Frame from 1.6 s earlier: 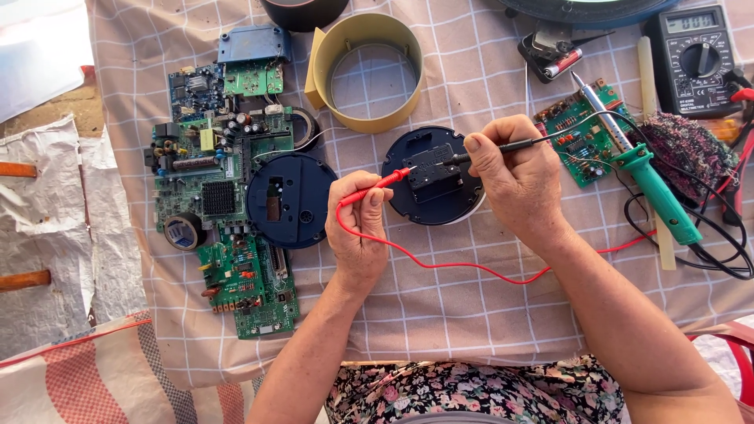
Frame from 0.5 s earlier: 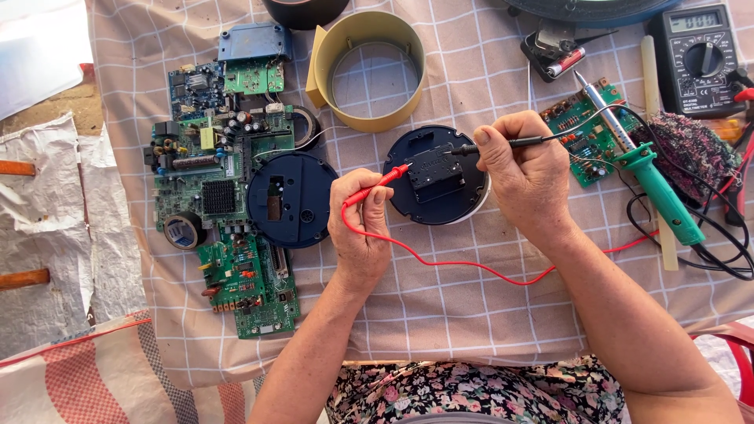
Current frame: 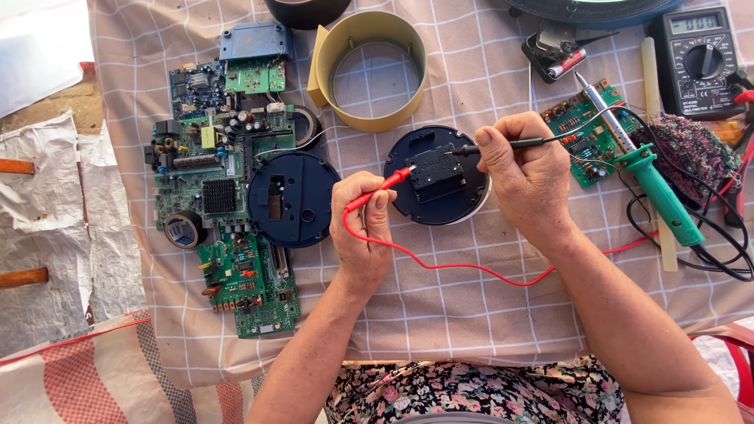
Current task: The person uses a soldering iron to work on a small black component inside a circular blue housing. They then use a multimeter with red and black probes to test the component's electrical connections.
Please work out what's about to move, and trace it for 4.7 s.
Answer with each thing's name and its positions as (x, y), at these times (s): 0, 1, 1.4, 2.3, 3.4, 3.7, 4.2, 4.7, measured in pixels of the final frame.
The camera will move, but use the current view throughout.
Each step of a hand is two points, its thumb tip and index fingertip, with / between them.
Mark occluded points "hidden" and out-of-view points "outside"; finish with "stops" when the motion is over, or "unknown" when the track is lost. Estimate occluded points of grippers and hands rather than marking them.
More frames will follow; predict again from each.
red multimeter probe: (383, 186) (383, 197) (382, 196) (397, 202) (402, 205) (401, 204) (404, 203) (398, 197)
black multimeter probe: (500, 146) (485, 162) stops
left hand: (376, 192)/(380, 186) (377, 196)/(380, 193) (376, 196)/(379, 193) (399, 203)/(398, 197) (405, 205)/(406, 197) (404, 203)/(404, 195) (408, 203)/(409, 196) (395, 196)/(398, 190)
right hand: (484, 126)/(491, 142) (466, 141)/(472, 158) (463, 142)/(469, 159) (464, 144)/(471, 163) (464, 140)/(469, 158) (465, 140)/(469, 158) (455, 147)/(463, 159) (449, 150)/(462, 159)

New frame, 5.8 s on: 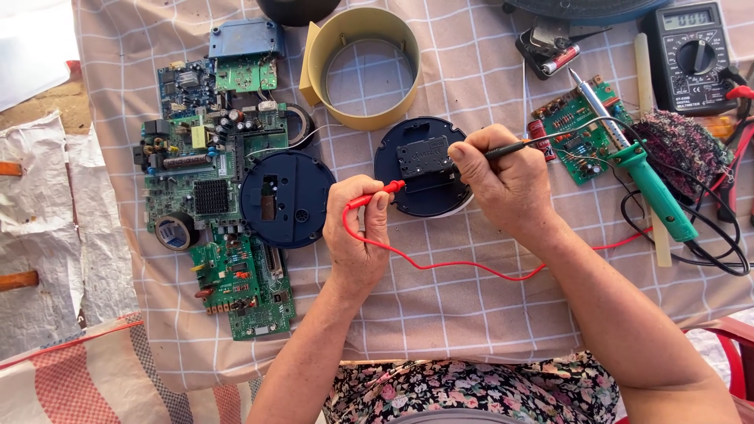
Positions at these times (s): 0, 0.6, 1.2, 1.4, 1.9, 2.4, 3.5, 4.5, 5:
red multimeter probe: (378, 194) (379, 193) (392, 198) (392, 196) (388, 199) (395, 199) outside (667, 9) (667, 9)
black multimeter probe: (485, 157) (475, 161) (469, 169) (469, 167) (477, 161) (456, 189) (715, 35) (648, 64) (648, 64)
left hand: (377, 193)/(378, 186) (380, 191)/(380, 186) (393, 195)/(392, 189) (392, 195)/(393, 190) (389, 199)/(389, 191) (404, 200)/(393, 190) (410, 202)/(409, 192) (385, 182)/(379, 167) (390, 184)/(385, 167)
right hand: (457, 142)/(462, 156) (448, 147)/(457, 161) (440, 157)/(449, 170) (440, 157)/(449, 169) (453, 147)/(459, 164) (424, 178)/(428, 177) outside/(734, 38) (476, 132)/(477, 127) (481, 130)/(479, 128)

